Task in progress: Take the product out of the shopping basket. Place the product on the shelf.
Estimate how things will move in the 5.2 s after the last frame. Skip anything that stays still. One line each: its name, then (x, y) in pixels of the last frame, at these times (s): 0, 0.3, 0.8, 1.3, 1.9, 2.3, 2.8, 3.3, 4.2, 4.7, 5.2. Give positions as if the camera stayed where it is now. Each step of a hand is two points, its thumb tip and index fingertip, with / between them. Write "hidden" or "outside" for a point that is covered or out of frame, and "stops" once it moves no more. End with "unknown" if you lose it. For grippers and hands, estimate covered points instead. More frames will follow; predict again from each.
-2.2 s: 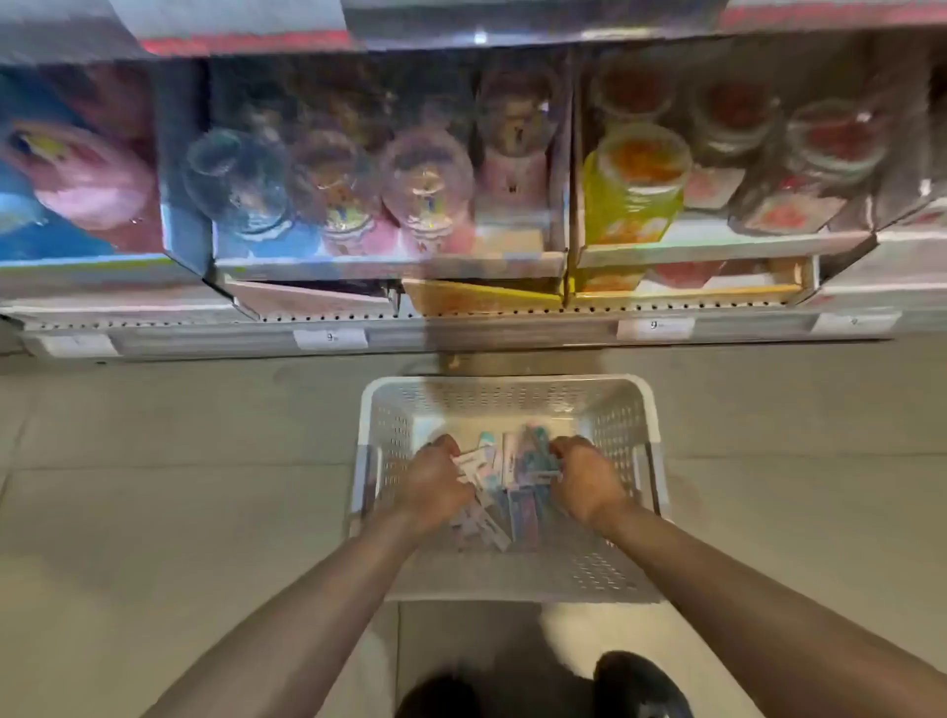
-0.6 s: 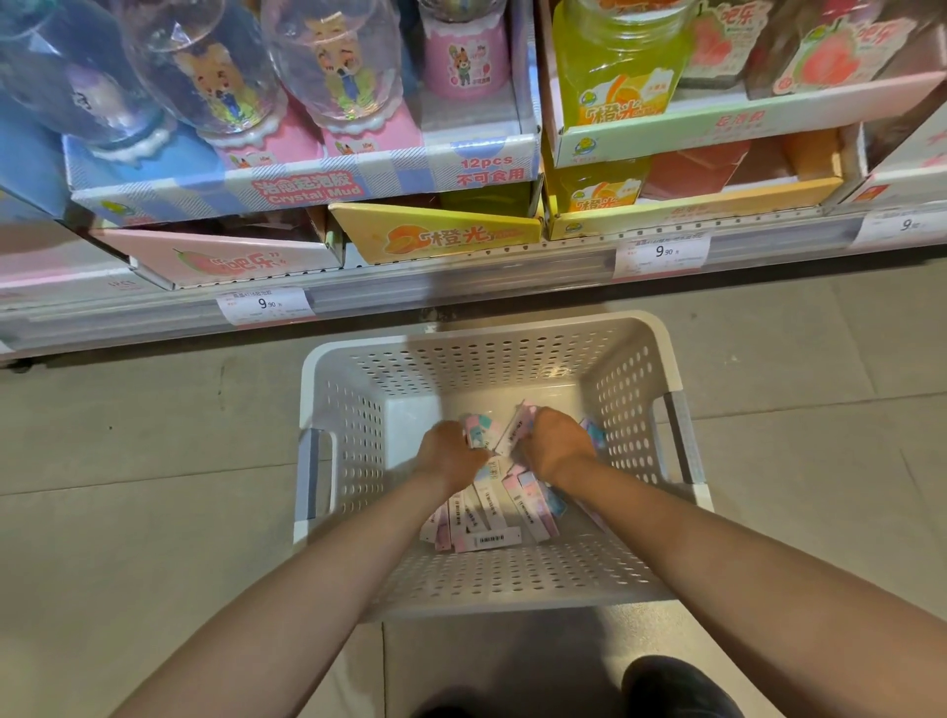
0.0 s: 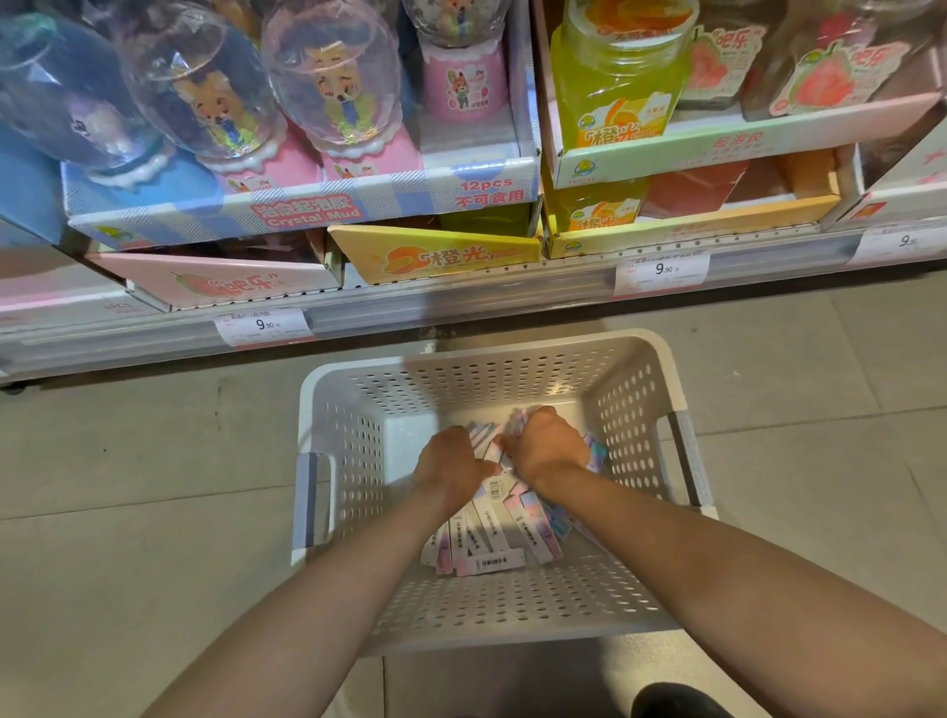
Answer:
left hand: (501, 465)/(472, 449) (503, 464)/(473, 448) (484, 459)/(480, 457) (471, 410)/(450, 432) unknown
right hand: (501, 431)/(535, 422) (516, 424)/(529, 427) (492, 438)/(510, 446) (498, 397)/(510, 419) unknown

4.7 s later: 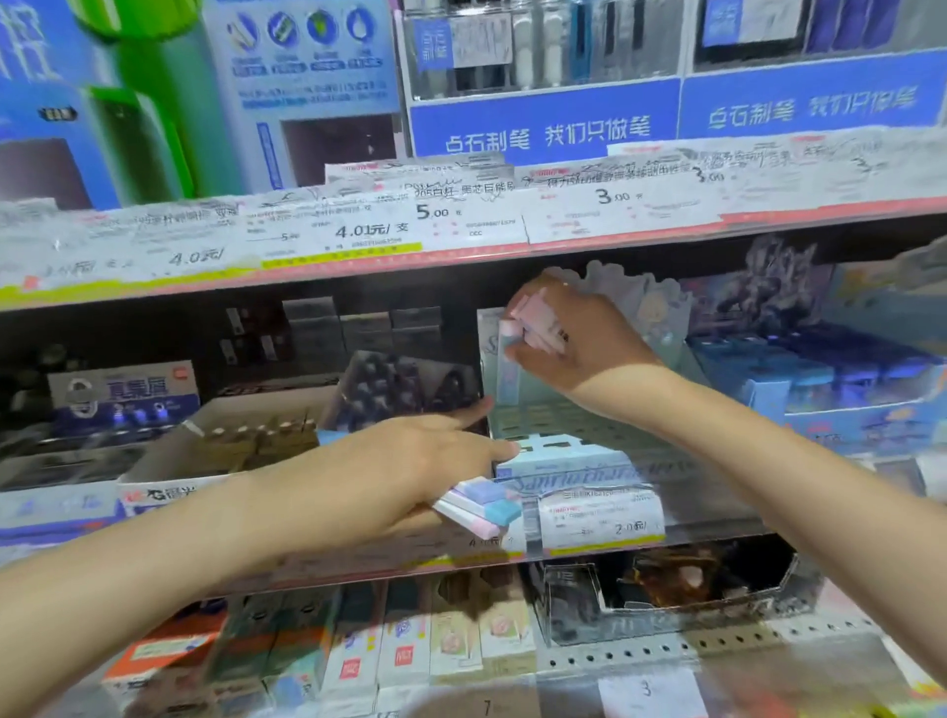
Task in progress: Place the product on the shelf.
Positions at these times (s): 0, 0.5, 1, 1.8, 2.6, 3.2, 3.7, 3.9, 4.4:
blue eraser with pink tip: (509, 363) (504, 375) (505, 390) hidden hidden hidden hidden hidden hidden
blue eraser with pink tip: hidden hidden hidden (566, 409) (511, 374) (519, 357) (510, 381) (510, 385) (506, 395)
lilac eraser with teal tip: (484, 508) (493, 498) (492, 493) (471, 406) (511, 421) (524, 443) (503, 519) (502, 513) (504, 507)
pink eraser with periwinkle tip: (476, 491) (487, 482) (484, 478) hidden (498, 413) (510, 429) (496, 502) (495, 497) (497, 491)
blue eraser with pink tip: (540, 321) (534, 336) (532, 366) (590, 362) (592, 357) (579, 320) (539, 336) (542, 339) (538, 360)
left hand: (505, 454)/(534, 431) (498, 490)/(507, 479) (508, 491)/(512, 485) (511, 414)/(493, 446) (488, 432)/(482, 429) (443, 449)/(465, 448) (486, 520)/(498, 498) (488, 512)/(511, 484) (482, 512)/(518, 473)
right hand: (498, 336)/(500, 308) (494, 348)/(497, 318) (511, 384)/(492, 349) (529, 332)/(531, 339) (523, 327)/(527, 345) (515, 335)/(536, 328) (491, 357)/(502, 325) (494, 360)/(505, 329) (498, 382)/(497, 342)

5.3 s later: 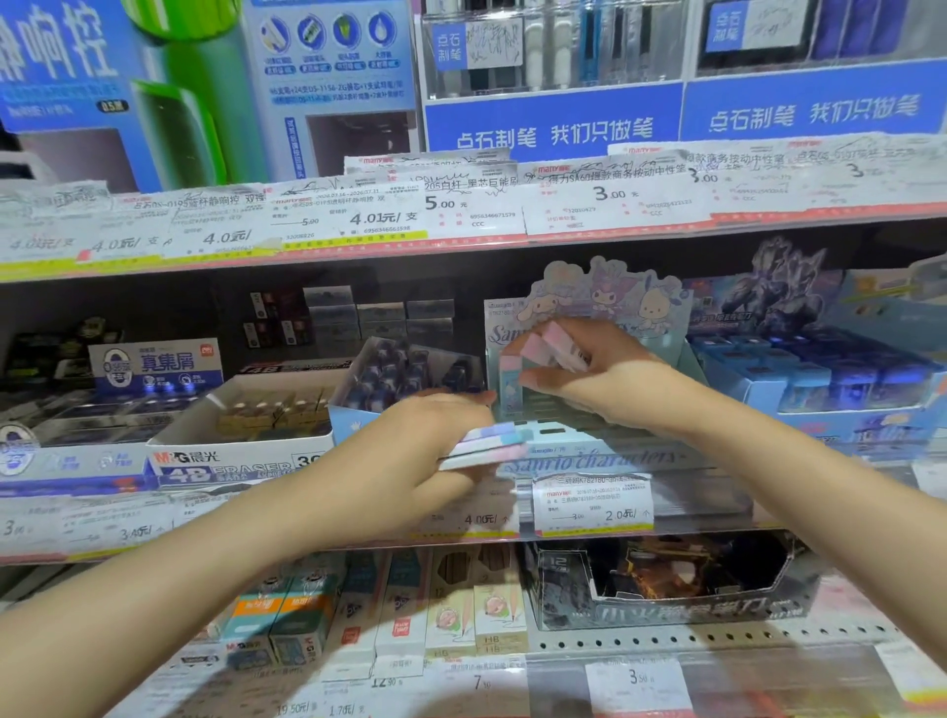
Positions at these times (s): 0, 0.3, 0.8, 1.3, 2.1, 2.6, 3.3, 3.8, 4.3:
blue eraser with pink tip: hidden hidden (528, 431) (535, 443) (550, 367) (515, 372) (513, 389) hidden hidden
blue eraser with pink tip: hidden hidden (469, 370) (460, 374) hidden hidden hidden (487, 412) (506, 410)
lilac eraser with teal tip: (488, 443) (455, 371) (440, 360) (431, 359) (484, 462) (492, 489) (491, 472) (471, 400) (454, 399)
pink eraser with periwinkle tip: (485, 432) hidden hidden hidden hidden (485, 473) (485, 456) hidden hidden
blue eraser with pink tip: (562, 348) (579, 363) (568, 401) (584, 418) (574, 326) (541, 344) (547, 351) (591, 360) (588, 351)
left hand: (494, 453)/(474, 467) (503, 392)/(489, 413) (505, 394)/(496, 405) (499, 398)/(502, 407) (484, 453)/(492, 455) (495, 480)/(514, 466) (508, 472)/(514, 465) (525, 430)/(491, 463) (508, 408)/(512, 465)
right hand: (512, 365)/(516, 352) (518, 384)/(540, 397) (502, 413)/(470, 418) (517, 406)/(478, 433) (532, 339)/(525, 314) (498, 357)/(516, 333) (505, 359)/(528, 369) (513, 382)/(515, 385) (514, 384)/(520, 386)

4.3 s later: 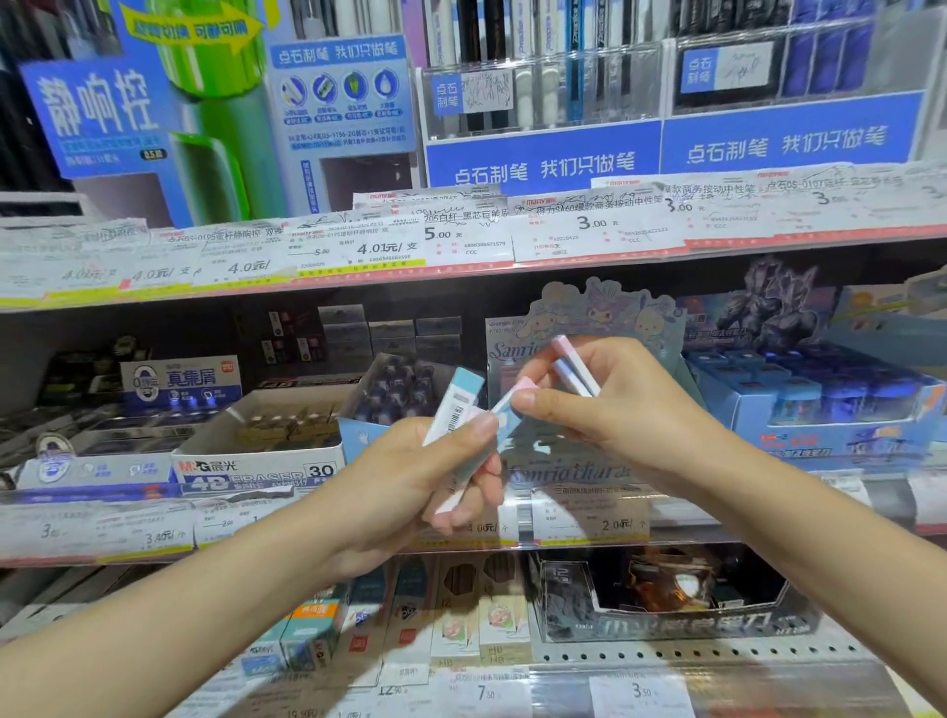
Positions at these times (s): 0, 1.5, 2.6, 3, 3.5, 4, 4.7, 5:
blue eraser with pink tip: (500, 422) (513, 406) hidden hidden hidden hidden hidden hidden
blue eraser with pink tip: hidden hidden (504, 439) (502, 425) (522, 390) (513, 401) (512, 409) (516, 414)
lilac eraser with teal tip: (451, 412) (484, 493) (451, 429) (469, 420) (481, 466) (496, 522) (493, 504) (513, 461)
pink eraser with periwinkle tip: hidden hidden (466, 474) (475, 484) (483, 495) (491, 503) (490, 488) (507, 449)
blue eraser with pink tip: (577, 367) (555, 384) (590, 363) (574, 371) (579, 352) (556, 375) (567, 387) (579, 369)
left hand: (501, 420)/(506, 474) (462, 496)/(527, 449) (499, 428)/(547, 477) (519, 437)/(522, 446) (464, 460)/(480, 464) (476, 505)/(490, 502) (464, 495)/(498, 494) (514, 460)/(510, 488)
right hand: (508, 398)/(514, 399) (509, 385)/(509, 398) (529, 384)/(534, 399) (503, 399)/(500, 395) (530, 366)/(517, 340) (512, 388)/(510, 378) (555, 403)/(507, 402) (548, 389)/(520, 388)

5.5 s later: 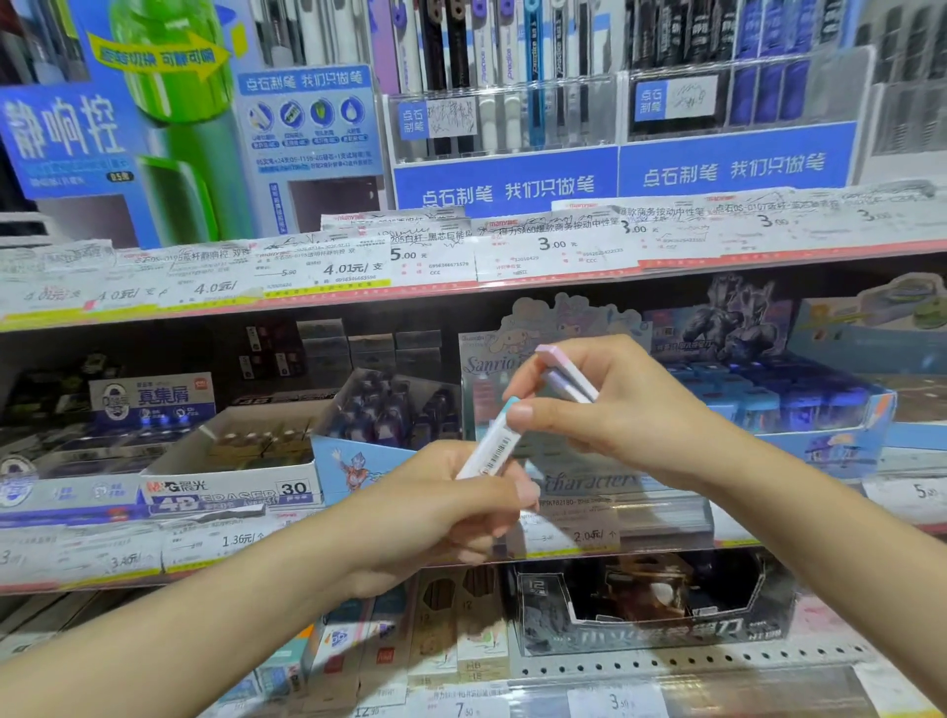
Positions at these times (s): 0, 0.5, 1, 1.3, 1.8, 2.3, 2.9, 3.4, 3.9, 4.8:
lilac eraser with teal tip: (493, 444) (503, 420) (537, 364) (519, 381) (512, 397) hidden hidden hidden hidden hidden
pink eraser with periwinkle tip: (465, 448) (452, 432) (447, 421) (456, 436) (455, 433) (452, 422) (476, 408) (530, 367) (520, 387) (513, 411)
blue eraser with pink tip: (568, 373) (575, 380) (585, 325) (548, 352) (540, 371) (545, 379) (555, 362) (584, 344) (555, 370) (554, 375)
left hand: (547, 496)/(530, 508) (521, 457)/(490, 464) (470, 415)/(482, 432) (486, 432)/(450, 465) (476, 427)/(435, 456) (483, 421)/(455, 471) (478, 434)/(478, 437) (499, 405)/(484, 408) (509, 490)/(509, 398) (506, 480)/(501, 416)
right hand: (505, 412)/(510, 415) (506, 410)/(495, 395) (529, 347)/(542, 313) (513, 367)/(521, 344) (532, 381)/(511, 391) (484, 394)/(480, 393) (494, 380)/(505, 401) (527, 361)/(528, 316) (516, 381)/(512, 349) (527, 384)/(499, 376)

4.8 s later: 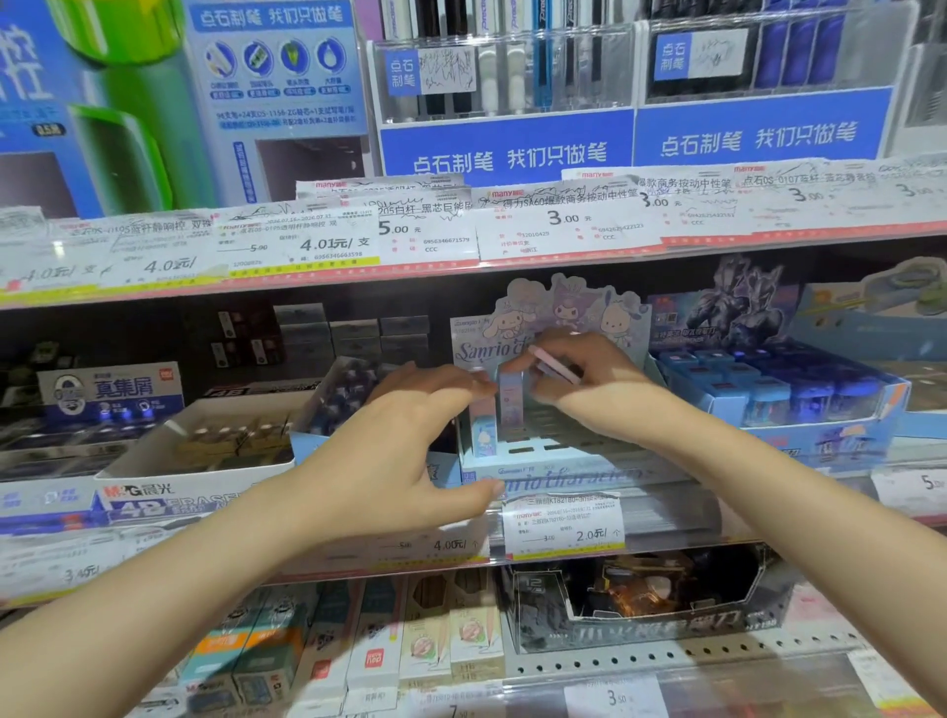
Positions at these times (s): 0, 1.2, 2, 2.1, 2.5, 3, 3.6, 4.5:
pink eraser with periwinkle tip: hidden (539, 400) (521, 386) (520, 387) (515, 401) (513, 407) (513, 407) hidden
blue eraser with pink tip: (555, 364) (597, 363) (568, 350) (566, 352) (554, 376) (578, 375) (540, 384) (518, 410)
left hand: (508, 481)/(499, 409) (558, 440)/(572, 437) (498, 518)/(499, 391) (501, 522)/(504, 395) (506, 515)/(507, 395) (518, 480)/(509, 399) (519, 475)/(516, 396) (512, 481)/(516, 400)
right hand: (525, 374)/(495, 366) (543, 352)/(530, 383) (514, 370)/(525, 349) (513, 369)/(523, 348) (512, 376)/(521, 386) (554, 345)/(537, 352) (526, 362)/(542, 337) (528, 357)/(512, 386)

